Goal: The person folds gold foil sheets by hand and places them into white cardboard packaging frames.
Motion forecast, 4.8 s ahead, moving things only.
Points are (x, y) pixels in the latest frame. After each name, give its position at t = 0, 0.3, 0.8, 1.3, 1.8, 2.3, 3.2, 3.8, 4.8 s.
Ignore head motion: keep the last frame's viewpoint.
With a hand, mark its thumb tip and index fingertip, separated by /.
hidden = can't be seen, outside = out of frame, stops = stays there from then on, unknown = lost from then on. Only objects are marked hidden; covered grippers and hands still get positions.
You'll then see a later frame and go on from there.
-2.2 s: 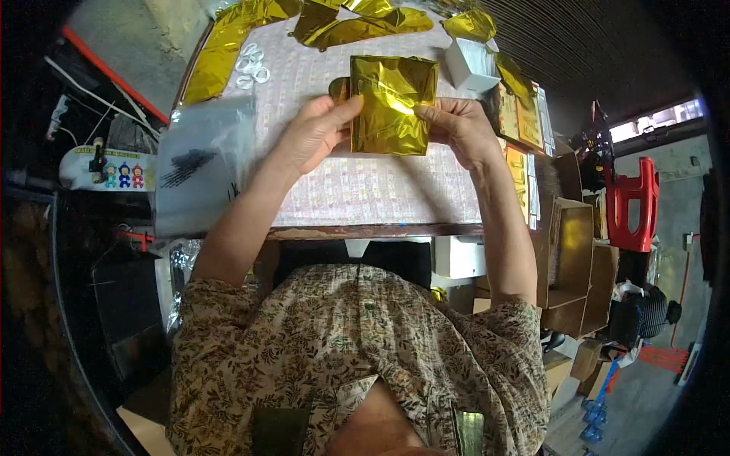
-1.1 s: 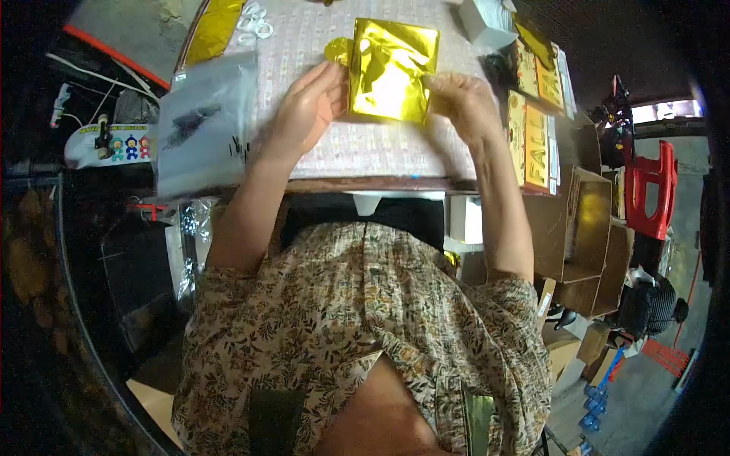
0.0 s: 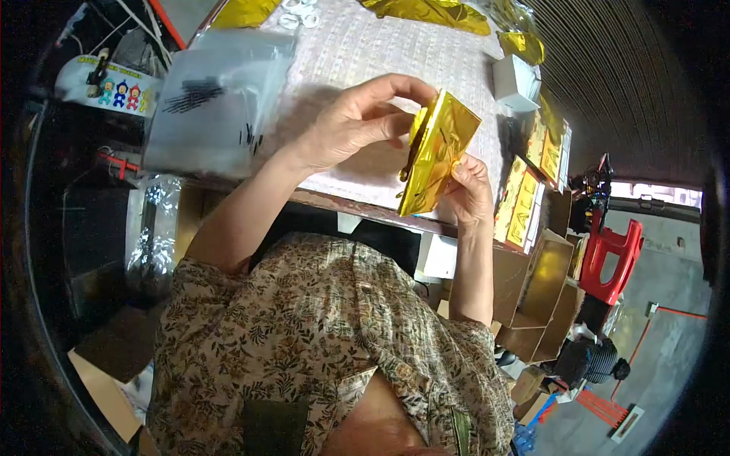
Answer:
folded gold foil sheet: (439, 154) (435, 156) (422, 151) (408, 142) (412, 165) (411, 170) (414, 157) (479, 178) (567, 239)
printed cardboard backing card: (547, 148) (547, 148) (547, 148) (547, 148) (547, 148) (547, 148) (547, 148) (547, 148) (560, 159)
left hand: (409, 122)/(427, 91) (406, 137)/(425, 115) (396, 126)/(403, 102) (389, 145)/(392, 138) (390, 161)/(395, 154) (390, 153)/(392, 157) (396, 134)/(400, 132) (480, 160)/(472, 169) (546, 165)/(546, 163)
right hand: (452, 164)/(452, 168) (447, 165)/(447, 167) (446, 165)/(443, 166) (434, 170)/(433, 170) (460, 161)/(456, 153) (462, 154)/(456, 151) (442, 178)/(439, 177) (494, 200)/(490, 201) (566, 261)/(565, 250)

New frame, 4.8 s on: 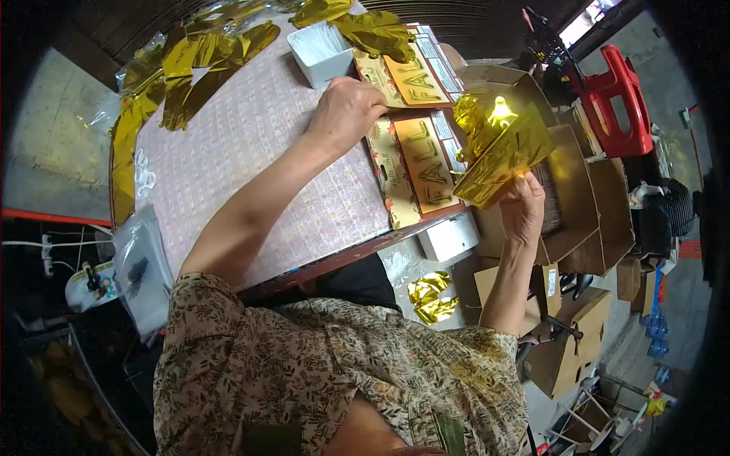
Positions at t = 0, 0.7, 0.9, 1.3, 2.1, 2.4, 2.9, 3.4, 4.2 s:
folded gold foil sheet: (502, 154) (449, 151) (339, 156) (260, 194) (216, 254) (219, 251) (226, 233) (213, 244) (225, 251)
printed cardboard backing card: (408, 75) (321, 109) (280, 150) (186, 247) (192, 271) (205, 260) (198, 236) (207, 241) (228, 248)
left hand: (385, 105)/(385, 102) (262, 38)/(262, 32) (218, 82)/(230, 71) (154, 224)/(142, 186) (164, 275)/(141, 221) (183, 261)/(155, 215) (184, 246)/(156, 209) (190, 262)/(195, 245) (203, 261)/(206, 245)
right hand: (521, 181)/(512, 167) (471, 178)/(459, 160) (383, 169)/(371, 160) (293, 207)/(287, 200) (272, 245)/(263, 224) (260, 248)/(255, 229) (248, 237)/(244, 237) (249, 232)/(250, 238) (251, 234)/(257, 232)

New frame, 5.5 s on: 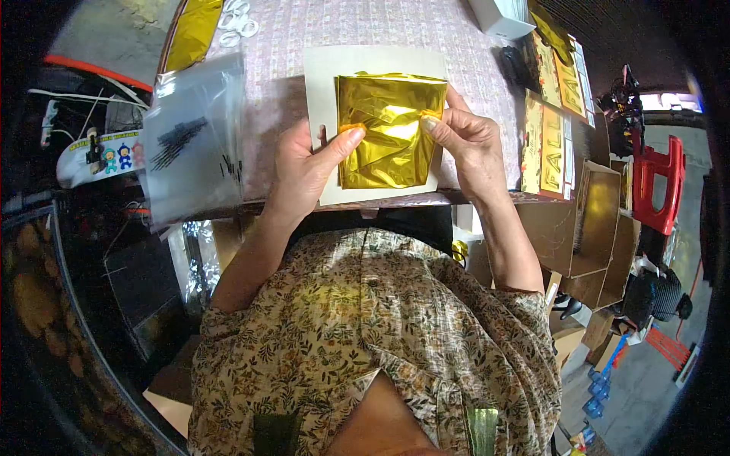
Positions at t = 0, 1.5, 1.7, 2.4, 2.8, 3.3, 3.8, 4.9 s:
folded gold foil sheet: (389, 131) (380, 138) (378, 138) (376, 142) (396, 153) (413, 134) (438, 100) (455, 99)
printed cardboard backing card: (378, 125) (368, 137) (367, 137) (372, 142) (391, 147) (399, 132) (426, 105) (445, 139)
left hand: (356, 133)/(358, 119) (351, 141)/(353, 124) (350, 143)/(352, 125) (347, 142)/(349, 130) (361, 150)/(364, 144) (336, 117)/(361, 134) (243, 33)/(240, 29) (386, 126)/(390, 121)
right hand: (425, 124)/(419, 124) (424, 126)/(426, 127) (426, 118)/(429, 123) (419, 145)/(415, 143) (436, 158)/(431, 147) (449, 141)/(441, 132) (470, 114)/(462, 106) (485, 127)/(471, 109)

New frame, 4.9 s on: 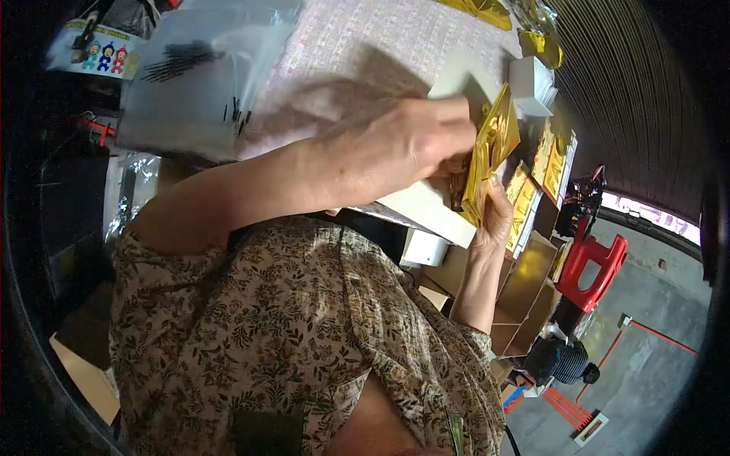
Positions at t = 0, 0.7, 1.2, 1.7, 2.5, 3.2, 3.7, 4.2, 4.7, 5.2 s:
folded gold foil sheet: (488, 154) (456, 157) (458, 168) (468, 194) (474, 187) (462, 172) (468, 133) (453, 142) (470, 155) (475, 170)
printed cardboard backing card: (451, 177) (434, 157) (455, 164) (466, 191) (472, 185) (450, 175) (454, 140) (439, 146) (458, 154) (466, 169)
left hand: (436, 152)/(445, 152) (415, 116)/(414, 81) (429, 151)/(431, 121) (555, 90)/(555, 88) (569, 128)/(565, 128) (210, 82)/(217, 69) (191, 120)/(189, 100) (190, 117)/(192, 106) (197, 114)/(200, 105) (211, 58)/(203, 54)
right hand: (490, 182)/(483, 162) (476, 184)/(474, 168) (476, 187)/(475, 180) (489, 209)/(487, 205) (492, 208)/(491, 200) (485, 202)/(484, 192) (486, 166)/(486, 154) (473, 172)/(471, 161) (490, 183)/(487, 170) (496, 193)/(493, 186)

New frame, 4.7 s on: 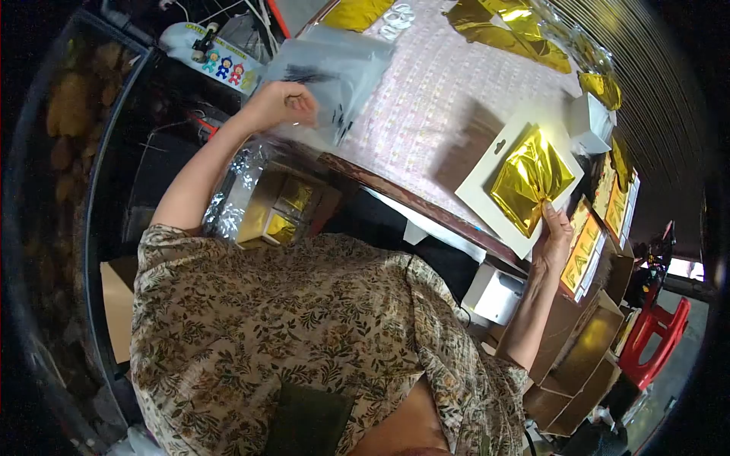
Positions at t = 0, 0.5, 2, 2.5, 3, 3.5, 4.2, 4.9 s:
folded gold foil sheet: (530, 179) (534, 192) (543, 191) (542, 193) (538, 193) (575, 192) (601, 204) (565, 188)
printed cardboard backing card: (520, 178) (526, 190) (532, 193) (532, 194) (528, 194) (563, 191) (590, 201) (553, 187)
clear plastic bag with black print: (319, 85) (323, 88) (448, 100) (455, 113) (459, 111) (452, 118) (452, 118) (458, 117)
left hand: (310, 115)/(313, 109) (327, 72)/(321, 69) (339, 97)/(338, 68) (457, 144)/(460, 128) (468, 145)/(459, 134) (484, 225)/(492, 189) (474, 264)/(489, 211) (466, 161)/(466, 152)
right hand: (548, 205)/(546, 194) (553, 215)/(551, 208) (556, 220)/(555, 211) (556, 221)/(555, 214) (555, 218)/(551, 213) (582, 218)/(577, 215) (601, 234)/(599, 224) (574, 216)/(572, 210)

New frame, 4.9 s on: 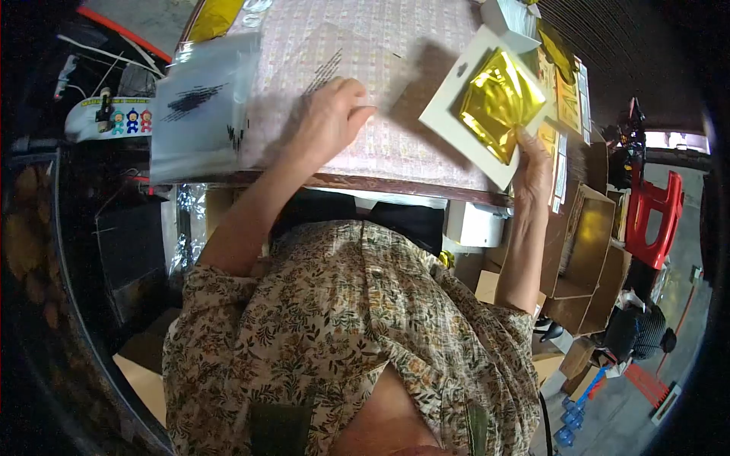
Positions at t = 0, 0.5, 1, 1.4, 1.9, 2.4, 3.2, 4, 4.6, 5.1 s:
folded gold foil sheet: (502, 103) (436, 89) (438, 106) (437, 95) (436, 93) (431, 93) (426, 91) (408, 84) (422, 62) (419, 92)
printed cardboard backing card: (487, 106) (426, 93) (432, 110) (432, 100) (431, 98) (427, 97) (422, 94) (404, 90) (414, 67) (407, 95)
clear plastic bag with black print: (343, 78) (341, 65) (364, 54) (362, 60) (364, 64) (361, 62) (355, 61) (337, 67) (353, 33) (349, 59)
left hand: (374, 117)/(371, 108) (364, 93)/(357, 90) (377, 77)/(374, 76) (384, 89)/(377, 88) (389, 91)/(376, 90) (389, 90)/(373, 96) (377, 73)/(366, 83) (373, 91)/(358, 94) (384, 75)/(371, 76) (338, 47)/(387, 34)
right hand: (522, 130)/(518, 124) (469, 109)/(467, 106) (469, 118)/(470, 120) (467, 107)/(465, 108) (467, 104)/(463, 104) (461, 104)/(457, 104) (457, 102)/(456, 105) (437, 90)/(435, 93) (450, 81)/(447, 79) (457, 112)/(452, 107)

